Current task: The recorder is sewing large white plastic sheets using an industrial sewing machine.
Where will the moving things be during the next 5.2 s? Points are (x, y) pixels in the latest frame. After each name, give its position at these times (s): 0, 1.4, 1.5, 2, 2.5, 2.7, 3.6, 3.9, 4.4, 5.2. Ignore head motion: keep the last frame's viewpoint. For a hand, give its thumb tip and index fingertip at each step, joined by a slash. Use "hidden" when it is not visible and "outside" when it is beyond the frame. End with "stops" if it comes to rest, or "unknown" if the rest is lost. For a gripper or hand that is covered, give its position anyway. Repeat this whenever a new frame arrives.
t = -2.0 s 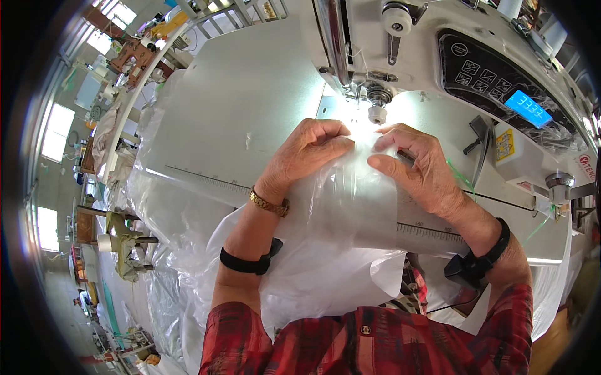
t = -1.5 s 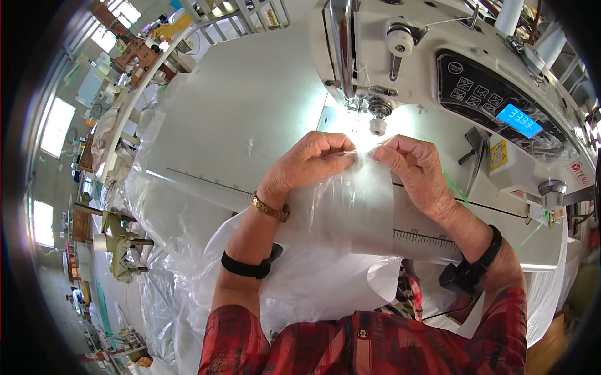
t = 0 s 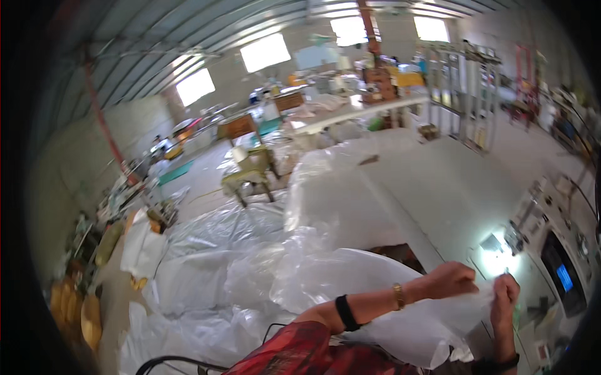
large translucent white plastic sheet: (385, 295) (403, 316) (422, 316) (451, 311) (443, 300) (446, 307) (451, 316) (454, 318) (444, 311) (429, 306)
left hand: (472, 289)/(460, 284) (438, 305)/(444, 292) (428, 305)/(439, 291) (425, 283)/(432, 266) (414, 236)/(415, 236) (438, 245)/(438, 240) (483, 276)/(481, 268) (495, 283)/(487, 274) (492, 255)/(474, 254) (504, 241)/(481, 240)
right hand: (499, 281)/(500, 294) (502, 282)/(501, 291) (500, 282)/(497, 289) (501, 276)/(496, 290) (509, 271)/(504, 288) (498, 272)/(495, 291) (502, 272)/(495, 289) (503, 273)/(496, 291) (505, 276)/(505, 273) (428, 297)/(445, 285)

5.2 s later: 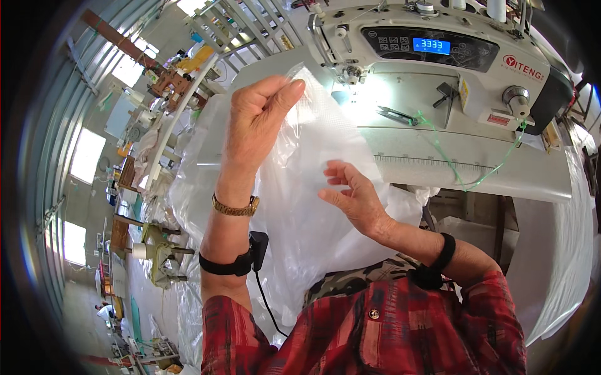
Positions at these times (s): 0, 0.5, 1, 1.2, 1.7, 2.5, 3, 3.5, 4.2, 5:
large translucent white plastic sheet: (305, 206) (302, 201) (312, 199) (312, 199) (300, 240) (327, 214) (342, 215) (342, 217) (343, 216) (335, 219)
left hand: (302, 83)/(285, 107) (272, 76)/(263, 105) (273, 78)/(268, 109) (281, 79)/(272, 110) (320, 99)/(313, 110) (319, 101)/(316, 110) (335, 108)/(329, 116) (336, 109)/(326, 118) (337, 109)/(327, 117) (328, 110)/(325, 116)
right hand: (320, 193)/(327, 169) (365, 180)/(366, 201) (383, 182)/(384, 173) (382, 171)/(383, 145) (350, 125)/(355, 128) (349, 117)/(359, 127) (354, 122)/(366, 129) (359, 122)/(372, 128) unknown

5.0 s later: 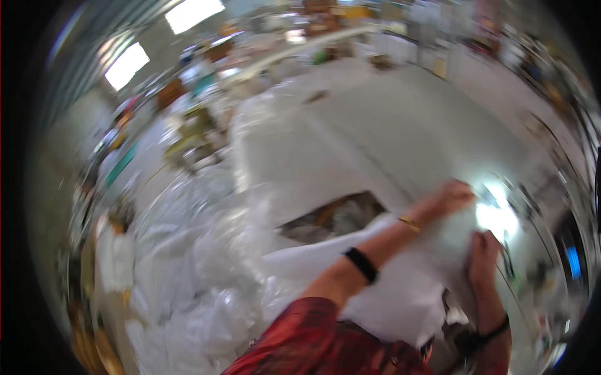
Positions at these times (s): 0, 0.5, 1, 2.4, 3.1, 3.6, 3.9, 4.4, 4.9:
large translucent white plastic sheet: (394, 286) (425, 271) (434, 286) (422, 287) (418, 288) (408, 287) (409, 282) (404, 282) (411, 280)
left hand: (474, 200)/(465, 200) (480, 190)/(465, 188) (498, 208)/(479, 205) (491, 220)/(482, 220) (489, 212)/(488, 202) (471, 249)/(483, 224) (469, 248)/(483, 219) (470, 240)/(484, 216) (469, 241)/(484, 216)
right hand: (474, 234)/(474, 244) (476, 223)/(471, 225) (487, 224)/(472, 237) (491, 244)/(496, 233) (479, 241)/(482, 232) (480, 237)/(487, 230) stops

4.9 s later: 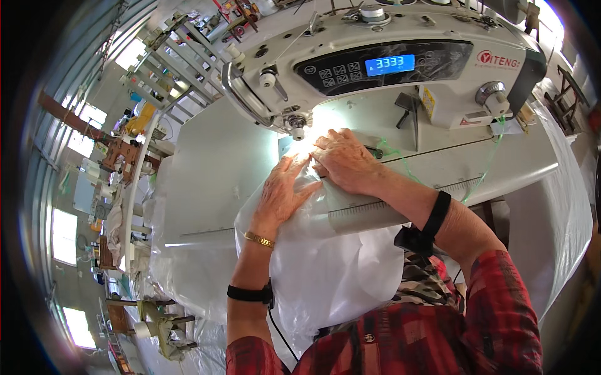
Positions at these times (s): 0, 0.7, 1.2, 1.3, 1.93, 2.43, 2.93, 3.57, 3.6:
large translucent white plastic sheet: (319, 262) (316, 262) (310, 272) (304, 273) (294, 282) (277, 301) (278, 281) (289, 290) (291, 284)
left hand: (318, 185)/(306, 155) (316, 174)/(300, 155) (326, 297)/(298, 271) (319, 309)/(289, 292) (228, 355)/(215, 342) (207, 365)/(196, 354) (176, 339)/(176, 336) (291, 322)/(291, 307) (286, 319)/(289, 308)
right hand: (319, 168)/(321, 158) (319, 164)/(323, 157) (358, 232)/(345, 220) (365, 252)/(355, 243) (378, 272)/(374, 271) (305, 245)/(310, 249) (329, 330)/(329, 330) (334, 304)/(333, 308) (335, 307)/(334, 311)

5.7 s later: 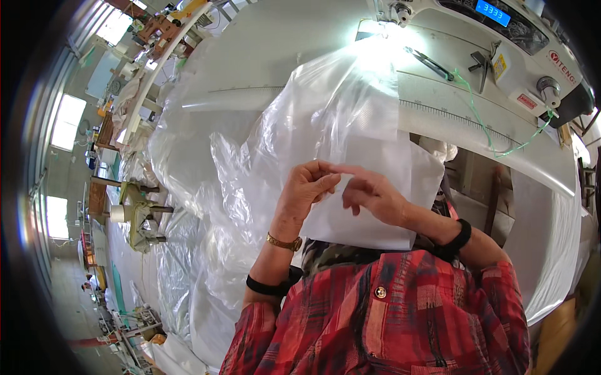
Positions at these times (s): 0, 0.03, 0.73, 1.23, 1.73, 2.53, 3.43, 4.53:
large translucent white plastic sheet: (315, 155) (315, 155) (327, 165) (310, 166) (301, 165) (279, 157) (303, 171) (329, 93)
left hand: (337, 172)/(338, 173) (337, 172)/(338, 174) (316, 157)/(319, 162) (348, 199)/(347, 202) (344, 208)/(335, 213) (315, 216)/(314, 212) (331, 223)/(342, 200) (359, 117)/(363, 118)
right hand: (351, 196)/(335, 181) (355, 195)/(340, 181) (370, 236)/(367, 229) (338, 284)/(355, 265) (334, 274)/(343, 263) (298, 194)/(294, 189) (382, 75)/(378, 74) (375, 80)/(388, 75)

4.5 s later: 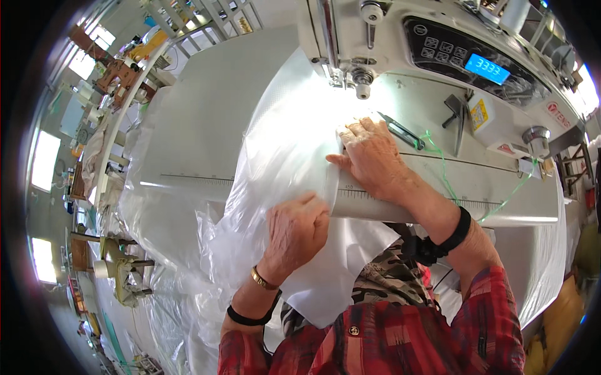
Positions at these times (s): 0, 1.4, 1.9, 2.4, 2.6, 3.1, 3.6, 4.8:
large translucent white plastic sheet: (282, 183) (258, 254) (271, 264) (278, 261) (276, 268) (274, 266) (276, 263) (273, 274)
left hand: (317, 212)/(322, 211) (235, 340)/(230, 350) (285, 341)/(278, 333) (296, 289)/(292, 279) (325, 305)/(310, 287) (316, 294)/(325, 292) (282, 286)/(286, 289) (323, 312)/(320, 307)
right hand: (333, 156)/(347, 144) (312, 274)/(308, 245) (314, 291)/(313, 293) (317, 312)/(326, 310) (319, 317)/(316, 308) (314, 298)/(318, 292) (320, 293)/(326, 298) (325, 349)/(327, 342)

